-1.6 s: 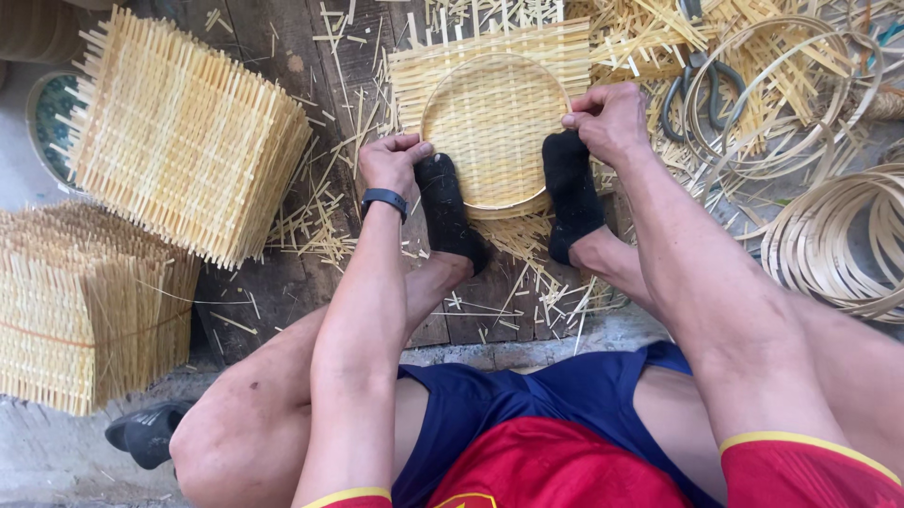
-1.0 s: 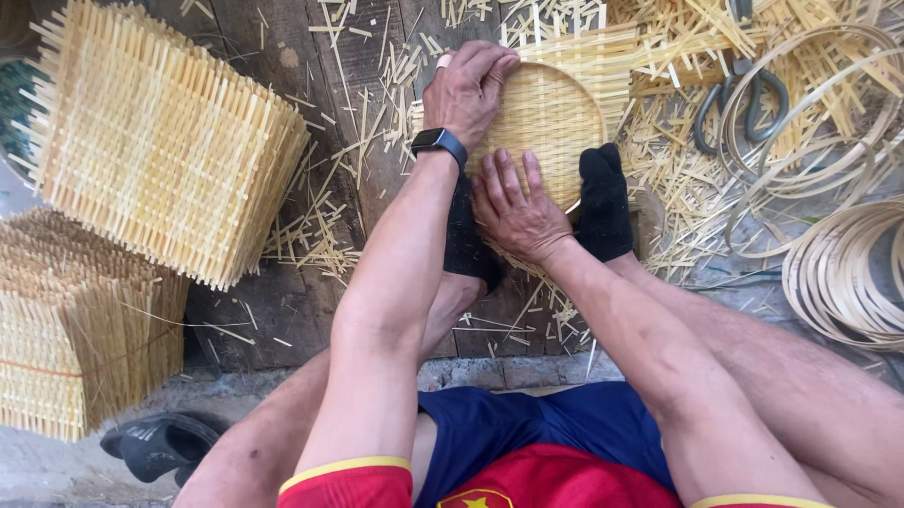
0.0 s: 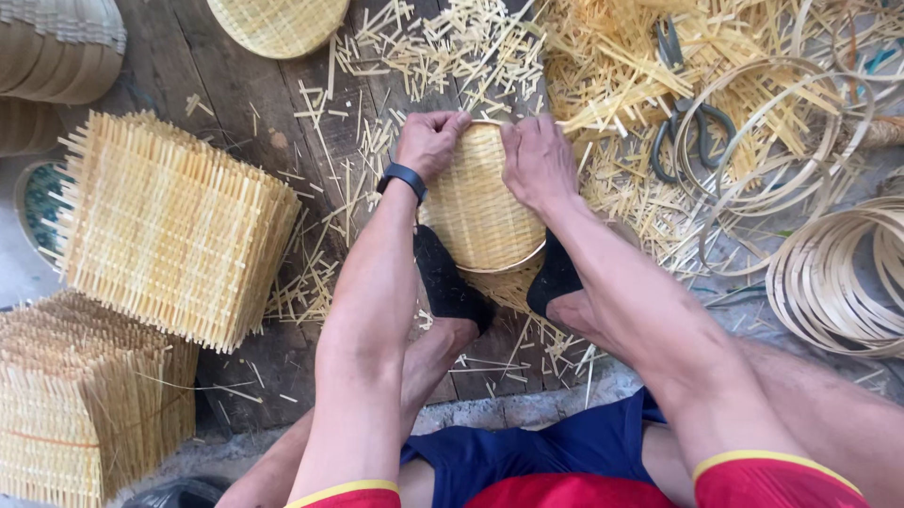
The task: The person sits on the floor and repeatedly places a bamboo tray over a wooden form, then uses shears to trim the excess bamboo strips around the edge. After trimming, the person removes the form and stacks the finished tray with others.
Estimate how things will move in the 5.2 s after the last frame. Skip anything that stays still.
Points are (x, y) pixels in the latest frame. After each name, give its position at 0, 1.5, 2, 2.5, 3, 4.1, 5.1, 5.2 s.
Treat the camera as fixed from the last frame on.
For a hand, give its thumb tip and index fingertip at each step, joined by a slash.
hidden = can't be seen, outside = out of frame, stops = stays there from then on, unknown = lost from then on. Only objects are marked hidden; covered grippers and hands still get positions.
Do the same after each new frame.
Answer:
round woven bamboo tray: (480, 195) (498, 198) (500, 204) (504, 231) (532, 212) (521, 204) (505, 203) (508, 208)
round wooden form with handle: hidden hidden hidden (500, 216) (529, 211) (519, 205) (506, 205) (509, 208)
large metal shears: (685, 110) (685, 110) (685, 110) (685, 110) (685, 110) (691, 112) (578, 222) (582, 224)
loose bunch of bamboo hoops: (766, 137) (766, 137) (766, 137) (791, 205) (789, 157) (734, 254) stops
left hand: (468, 119)/(467, 128) (421, 156)/(400, 145) (479, 138)/(452, 153) (483, 276)/(488, 264) (518, 251)/(482, 213) (541, 229)/(494, 168) (536, 220)/(482, 166) (535, 222)/(482, 166)
right hand: (504, 121)/(526, 140) (457, 227)/(457, 138) (481, 263)/(457, 231) (765, 234)/(837, 197) (726, 196)/(722, 194) (675, 167)/(725, 134) (576, 244)/(584, 262) (571, 249)/(586, 267)

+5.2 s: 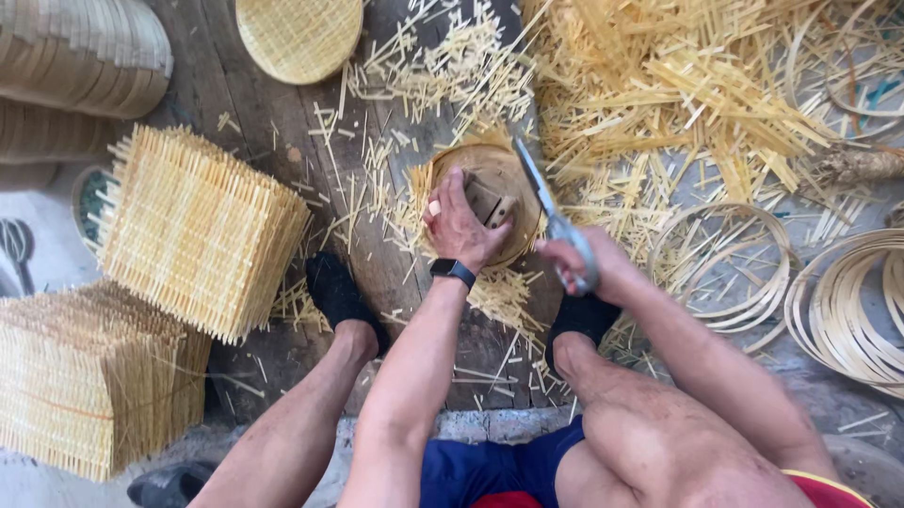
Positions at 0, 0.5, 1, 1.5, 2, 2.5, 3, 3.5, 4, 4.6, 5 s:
round woven bamboo tray: (480, 205) (503, 211) (500, 216) (493, 218) (492, 218) (501, 222) (501, 220) (501, 223) (492, 221) stops
round wooden form with handle: (482, 205) (504, 211) (501, 216) (493, 218) stops
large metal shears: (554, 222) (585, 192) (589, 182) (584, 179) (578, 173) (570, 170) (564, 172) (571, 171) (576, 170) (581, 167) (588, 166)
left hand: (509, 219)/(454, 164) (532, 233)/(488, 176) (517, 250)/(500, 176) (528, 237)/(465, 181) (505, 256)/(489, 183) (487, 262)/(517, 192) (527, 247)/(457, 195) (513, 268)/(487, 188) (526, 255)/(467, 185) (505, 262)/(495, 183) (535, 240)/(479, 185)
right hand: (536, 243)/(554, 262) (603, 212)/(632, 195) (606, 190)/(621, 184) (599, 186)/(621, 178) (600, 182)/(619, 171) (595, 180)/(618, 165) (584, 190)/(609, 161) (610, 167)/(621, 166) (608, 167)/(620, 164) (597, 171)/(624, 160) (609, 171)/(631, 158)

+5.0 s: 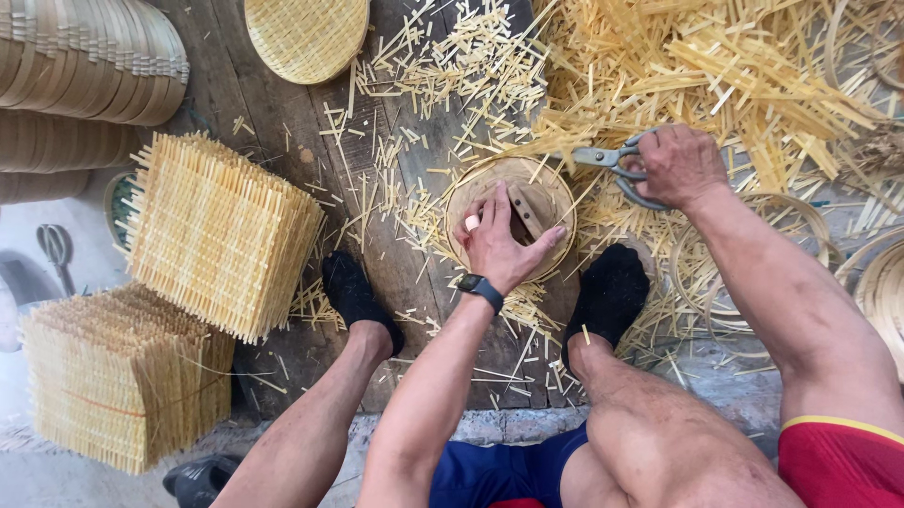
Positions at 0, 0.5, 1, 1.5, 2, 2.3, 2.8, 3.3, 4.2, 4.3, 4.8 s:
round woven bamboo tray: (510, 219) (509, 219) (516, 221) (528, 223) (537, 228) (525, 224) (529, 230) (529, 206) (521, 198) (527, 199) (534, 187)
round wooden form with handle: (511, 219) (511, 220) (517, 222) (525, 226) (533, 230) (522, 227) (528, 230) (527, 206) (539, 213) (545, 213) (548, 202)
large metal shears: (610, 159) (603, 162) (605, 166) (705, 110) stops
left hand: (551, 237)/(494, 180) (539, 253)/(529, 185) (534, 267)/(549, 203) (535, 168)/(520, 154) (547, 163)/(535, 152) (465, 190)/(460, 196) (474, 214)/(463, 210) (497, 251)/(499, 247) (490, 250)/(480, 216) (503, 232)/(484, 214) (487, 192)/(490, 176)
right hand: (632, 164)/(657, 151) (625, 167)/(645, 156) (636, 171)/(650, 174) (614, 195)/(620, 182) (582, 208)/(592, 200) (642, 169)/(646, 166) (586, 218)/(590, 214) (572, 231)/(577, 235) (569, 210)/(549, 204) (556, 213)/(543, 200) (553, 216)/(543, 192)

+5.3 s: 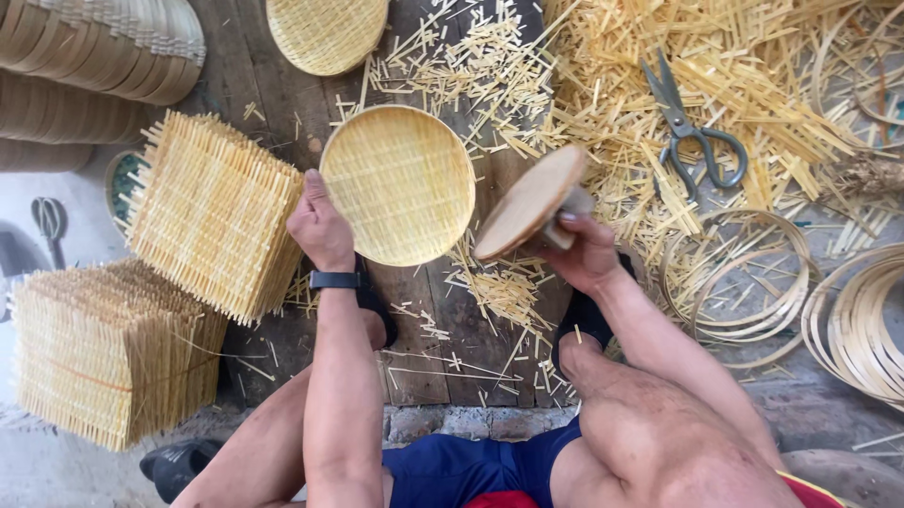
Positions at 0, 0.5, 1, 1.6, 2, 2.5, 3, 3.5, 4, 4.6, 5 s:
round woven bamboo tray: (397, 185) (430, 203) (491, 222) (486, 213) (481, 206) (360, 46) (319, 8) (333, 7) stops
round wooden form with handle: (534, 203) (551, 229) hidden hidden hidden (494, 221) (494, 221) (494, 221) (494, 221) hidden hidden
square woven bamboo mat: (212, 212) (212, 212) (212, 212) (212, 212) (212, 212) (212, 212) (212, 212) (212, 212) (208, 230) (479, 197) (490, 200)
left hand: (311, 177)/(342, 188) (335, 192)/(368, 200) (416, 200)/(428, 205) (548, 252)/(534, 218) (529, 265)/(527, 233) (363, 131)/(383, 116) (344, 67)/(351, 51) (328, 97)/(289, 50) (272, 267)/(234, 243) (489, 277)/(506, 259) (428, 225)/(403, 213)
right hand: (565, 220)/(539, 191) (578, 230)/(596, 207) (557, 194)/(567, 196) (557, 208)/(560, 215) (615, 194)/(613, 184) (575, 262)/(573, 252) (584, 267)/(582, 251) (579, 264)/(579, 251) (575, 267)/(574, 259) (583, 210)/(565, 209) (555, 217)/(560, 204)

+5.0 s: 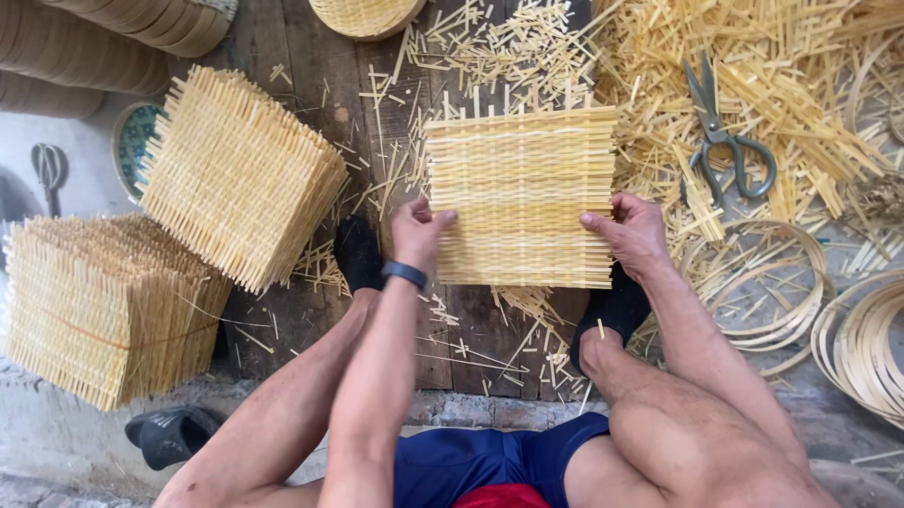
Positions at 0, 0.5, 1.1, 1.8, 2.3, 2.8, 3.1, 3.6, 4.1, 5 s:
thin bamboo hoop: hidden hidden outside outside outside outside (762, 366) (610, 316) (570, 266) (528, 190)
thin bamboo hoop: hidden hidden hidden outside outside hidden hidden hidden (812, 142) (812, 142)
left hand: (454, 212)/(428, 198) (461, 218)/(442, 204) (391, 213)/(374, 203) (464, 190)/(454, 171) (484, 185)/(478, 170) (801, 224)/(827, 183) (644, 224)/(666, 236) (514, 193)/(554, 226) (470, 170)/(458, 200) (446, 183)/(448, 180)
right hand: (586, 220)/(592, 207) (687, 183)/(695, 177) (902, 155)/outside outside outside outside (742, 258)/(766, 240) (596, 266)/(614, 209) (679, 181)/(650, 211) (606, 183)/(612, 172)

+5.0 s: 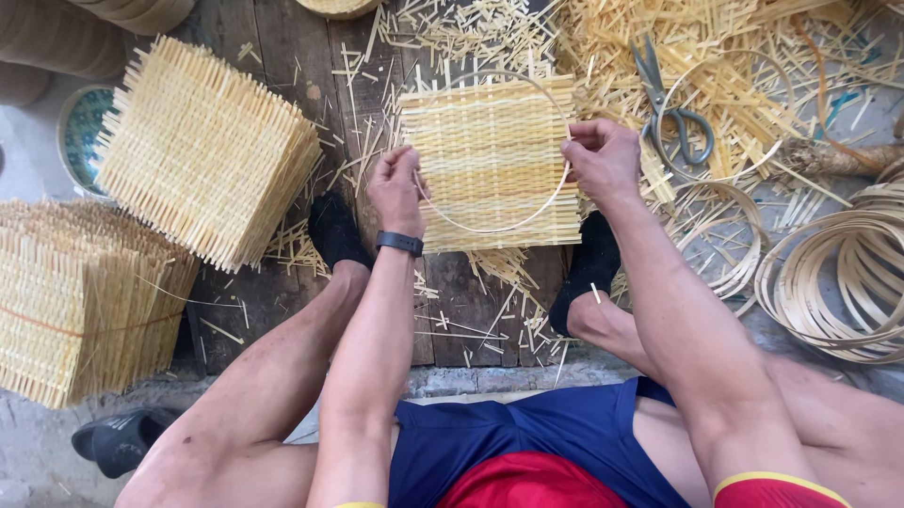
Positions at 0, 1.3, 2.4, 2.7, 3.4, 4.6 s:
square woven bamboo mat: (490, 164) (490, 164) (495, 144) (498, 140) (499, 140) (488, 175)
thin bamboo hoop: (493, 151) (497, 171) (500, 160) (505, 157) (503, 157) (490, 172)
left hand: (412, 149)/(413, 147) (434, 179)/(426, 177) (486, 96)/(486, 84) (487, 97)/(485, 86) (488, 95)/(486, 88) (488, 102)/(474, 112)
right hand: (565, 144)/(570, 135) (566, 165)/(572, 156) (485, 218)/(463, 169) (480, 209)/(462, 167) (487, 215)/(466, 169) (511, 80)/(521, 115)

